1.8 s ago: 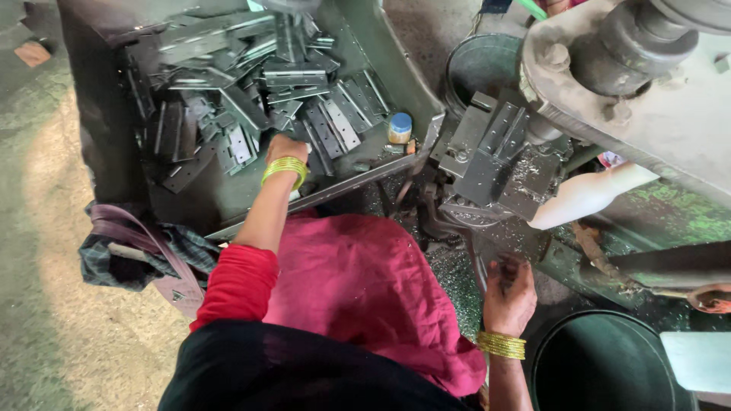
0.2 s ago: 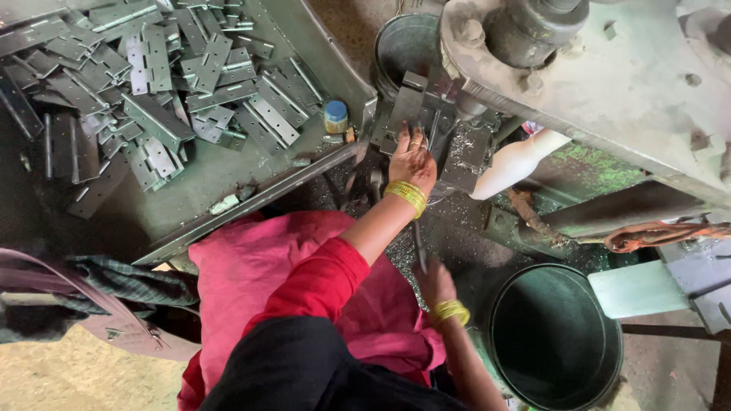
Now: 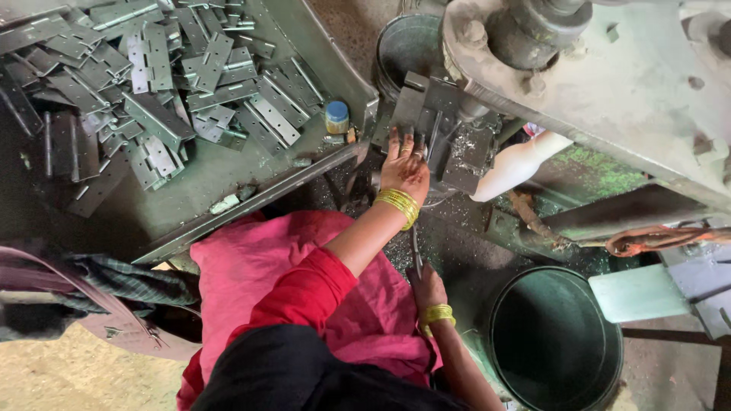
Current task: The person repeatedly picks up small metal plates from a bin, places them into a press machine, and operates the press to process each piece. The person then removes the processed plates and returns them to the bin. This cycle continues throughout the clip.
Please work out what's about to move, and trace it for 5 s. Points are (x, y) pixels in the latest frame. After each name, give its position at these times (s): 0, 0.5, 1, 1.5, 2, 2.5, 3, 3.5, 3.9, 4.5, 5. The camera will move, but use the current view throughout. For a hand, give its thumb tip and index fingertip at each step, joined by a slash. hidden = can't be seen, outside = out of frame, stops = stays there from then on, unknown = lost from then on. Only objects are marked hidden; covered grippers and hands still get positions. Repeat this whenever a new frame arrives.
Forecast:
metal press lever: (416, 253) (414, 250) (417, 249) (417, 251) (426, 246) (437, 254) (427, 238) (422, 260) (424, 251) (411, 258) (413, 256)
steel hinge plate: (432, 130) (436, 122) (439, 120) (445, 110) (430, 170) (469, 149) (449, 147) (437, 154) (440, 156) (436, 143) (437, 125)
left hand: (419, 164)/(418, 142) (422, 153)/(419, 133) (423, 155)/(422, 137) (430, 139)/(426, 122) (408, 203)/(410, 178) (435, 151)/(432, 165) (420, 181)/(421, 154) (420, 175)/(421, 162) (422, 181)/(424, 163) (417, 166)/(422, 143) (419, 158)/(420, 138)
right hand: (409, 267)/(422, 269) (410, 269)/(423, 272) (412, 271)/(423, 275) (411, 272)/(422, 274) (431, 264)/(444, 252) (432, 260)/(448, 253) (420, 256)/(443, 240) (412, 278)/(427, 275) (416, 273)/(428, 276) (405, 278)/(417, 281) (407, 277)/(417, 281)

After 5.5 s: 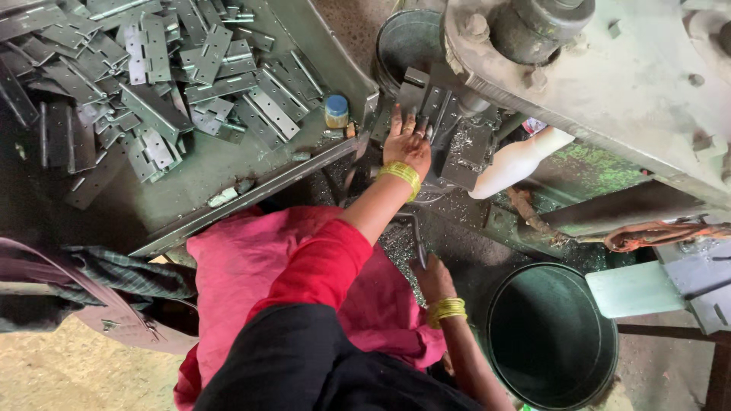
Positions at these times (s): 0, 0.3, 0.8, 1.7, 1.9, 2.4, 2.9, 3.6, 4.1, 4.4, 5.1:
metal press lever: (418, 240) (421, 241) (415, 245) (424, 209) (418, 208) (422, 213) (427, 229) (413, 248) (416, 245) (415, 244) (426, 235)
steel hinge plate: (441, 114) (456, 98) (434, 106) (436, 102) (436, 102) (436, 102) (436, 102) hidden hidden hidden hidden
steel hinge plate: (268, 119) (268, 119) (268, 119) (262, 113) (272, 108) (384, 109) (425, 145) (431, 128) (436, 111) (444, 98) (433, 136)
left hand: (424, 140)/(425, 127) (433, 130)/(420, 128) (423, 142)/(427, 122) (244, 128)/(242, 107) (262, 122)/(258, 99) (392, 143)/(400, 122) (415, 176)/(417, 156) (417, 157)/(420, 137) (421, 144)/(424, 127) (423, 124)/(422, 102) (435, 168)/(437, 148)
right hand: (413, 259)/(425, 261) (417, 261)/(422, 267) (411, 265)/(422, 266) (445, 213)/(459, 209) (441, 214)/(454, 213) (437, 222)/(446, 215) (424, 249)/(438, 238) (411, 266)/(420, 265) (410, 263)/(423, 264) (413, 263)/(424, 266) (443, 232)/(448, 224)

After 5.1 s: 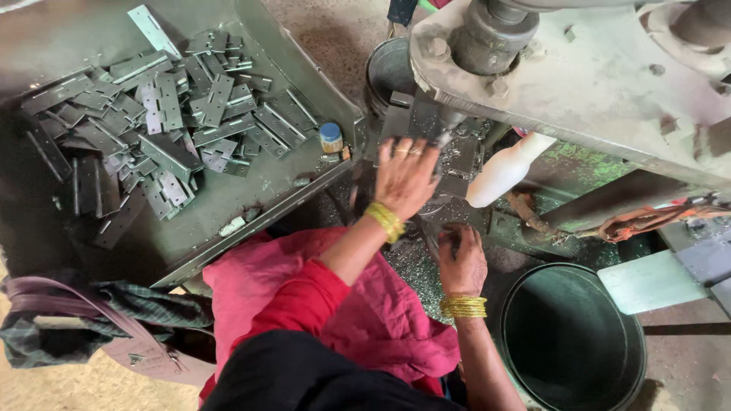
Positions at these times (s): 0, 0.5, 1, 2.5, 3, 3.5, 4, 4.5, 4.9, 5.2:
metal press lever: (428, 240) (431, 230) (423, 251) (423, 253) (426, 244) (422, 250) (421, 213) (424, 224) (430, 229) (425, 254)
steel hinge plate: (425, 148) (429, 161) (428, 147) (425, 135) (429, 117) stops
steel hinge plate: (275, 129) (275, 129) (275, 129) (275, 129) (275, 129) (275, 129) (278, 116) (310, 145) (424, 161) (423, 156)
left hand: (431, 177)/(431, 159) (420, 182)/(416, 174) (415, 174)/(416, 155) (415, 163)/(415, 156) (415, 152)/(413, 145) (384, 167)/(382, 150) (306, 137)/(304, 127) (300, 149)/(304, 131) (414, 197)/(429, 179) (419, 192)/(418, 172)
right hand: (444, 235)/(448, 228) (433, 239)/(442, 229) (418, 274)/(429, 276) (417, 270)/(430, 276) (422, 270)/(434, 273) (431, 271)/(446, 262) (440, 214)/(445, 209) (441, 221)/(445, 217) (442, 231)/(450, 221) (422, 268)/(434, 264)

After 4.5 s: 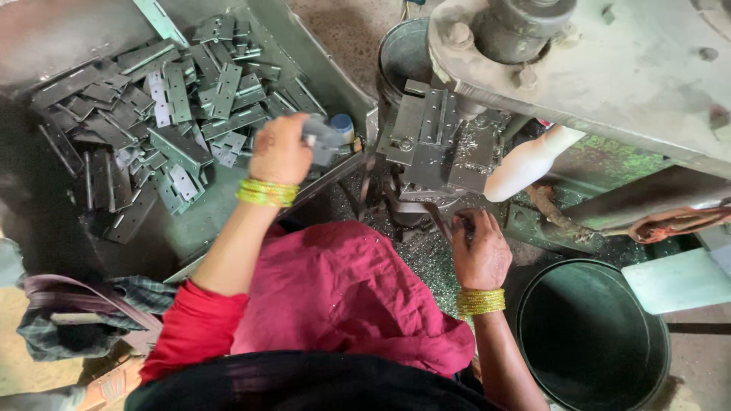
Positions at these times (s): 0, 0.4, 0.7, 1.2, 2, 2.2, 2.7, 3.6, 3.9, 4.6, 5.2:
metal press lever: (441, 223) (446, 226) (438, 248) (433, 246) (433, 252) (437, 248) (437, 238) (442, 235) (446, 237) (429, 255) (438, 245)
steel hinge plate: (323, 139) (441, 155) (440, 150) (440, 123) (448, 107) (453, 104) (441, 136) (440, 155) (441, 148) (437, 130) (441, 122)
left hand: (311, 141)/(315, 121) (429, 192)/(446, 172) (434, 186)/(434, 165) (433, 161)/(433, 162) (440, 139)/(439, 119) (440, 141)/(441, 118) (446, 175)/(447, 155) (432, 181)/(428, 161) (431, 166)/(431, 149) (433, 167)/(428, 145) (427, 149)/(426, 127)
right hand: (459, 219)/(464, 215) (458, 228)/(467, 218) (434, 262)/(446, 259) (432, 266)/(441, 269) (434, 269)/(444, 269) (431, 272)/(441, 266) (451, 239)/(459, 232) (438, 245)/(451, 231) (438, 252)/(452, 240) (428, 267)/(439, 270) (432, 270)/(444, 270)

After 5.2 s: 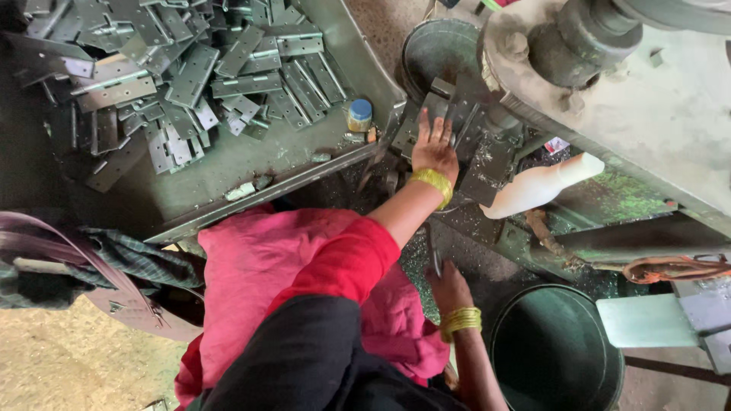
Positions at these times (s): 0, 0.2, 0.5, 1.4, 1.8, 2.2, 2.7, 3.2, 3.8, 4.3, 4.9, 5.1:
metal press lever: (434, 249) (427, 257) (444, 242) (444, 240) (444, 240) (448, 243) (452, 239) (445, 239) (435, 252) (440, 245) (425, 254) (436, 253)
steel hinge plate: (465, 126) (466, 116) (478, 114) (470, 112) (470, 112) (470, 112) (470, 112) (470, 112) (470, 112) hidden hidden hidden
steel hinge plate: (304, 94) (304, 94) (304, 94) (308, 71) (287, 87) (278, 113) (417, 146) (462, 159) (465, 152) (473, 131) (473, 113) (482, 114)
left hand: (445, 151)/(447, 128) (454, 138)/(452, 122) (458, 139)/(453, 124) (330, 93)/(328, 79) (290, 115)/(298, 97) (265, 97)/(267, 92) (385, 168)/(406, 153) (440, 188)/(447, 164) (446, 171)/(448, 160) (447, 161)/(451, 144) (454, 144)/(456, 124) (456, 152)/(460, 129)
right hand: (424, 272)/(435, 275) (423, 269)/(434, 269) (436, 264)/(444, 270) (478, 239)/(489, 232) (478, 238)/(486, 229) (477, 235)/(484, 231) (477, 241)/(484, 233) (440, 249)/(457, 237) (431, 268)/(442, 270) (431, 269)/(445, 270) (421, 275)/(433, 275) (434, 274)/(447, 265)

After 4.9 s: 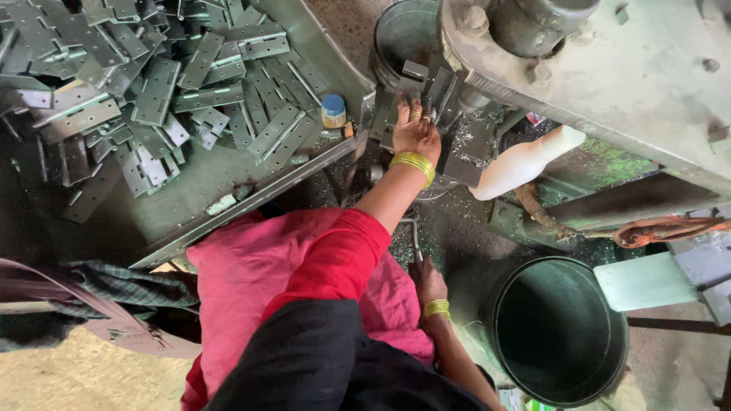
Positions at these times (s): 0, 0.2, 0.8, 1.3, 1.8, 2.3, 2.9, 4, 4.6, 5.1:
metal press lever: (416, 242) (426, 240) (436, 231) (434, 230) (428, 230) (418, 240) (418, 242) (429, 229) (431, 239) (422, 244)
steel hinge plate: (442, 96) (450, 96) (441, 127) (439, 140) (439, 125) (445, 111) (438, 102) (450, 97) stops
steel hinge plate: (281, 136) (281, 136) (281, 136) (281, 136) (281, 136) (281, 136) (281, 136) (422, 157) (437, 144) (438, 142)
left hand: (429, 129)/(428, 109) (431, 138)/(433, 114) (448, 150)/(447, 144) (426, 154)/(429, 137) (424, 147)/(423, 125) (422, 136)/(420, 115) (419, 132)/(419, 112) (400, 150)/(408, 126) (422, 160)/(428, 136) (419, 160)/(423, 136)
right hand: (414, 264)/(426, 262) (426, 261)/(438, 250) (429, 239)/(447, 221) (427, 247)/(444, 235) (423, 257)/(435, 259) (417, 260)/(430, 259) (416, 263)/(421, 269) (448, 232)/(459, 226) (426, 251)/(445, 237) (419, 260)/(431, 262)

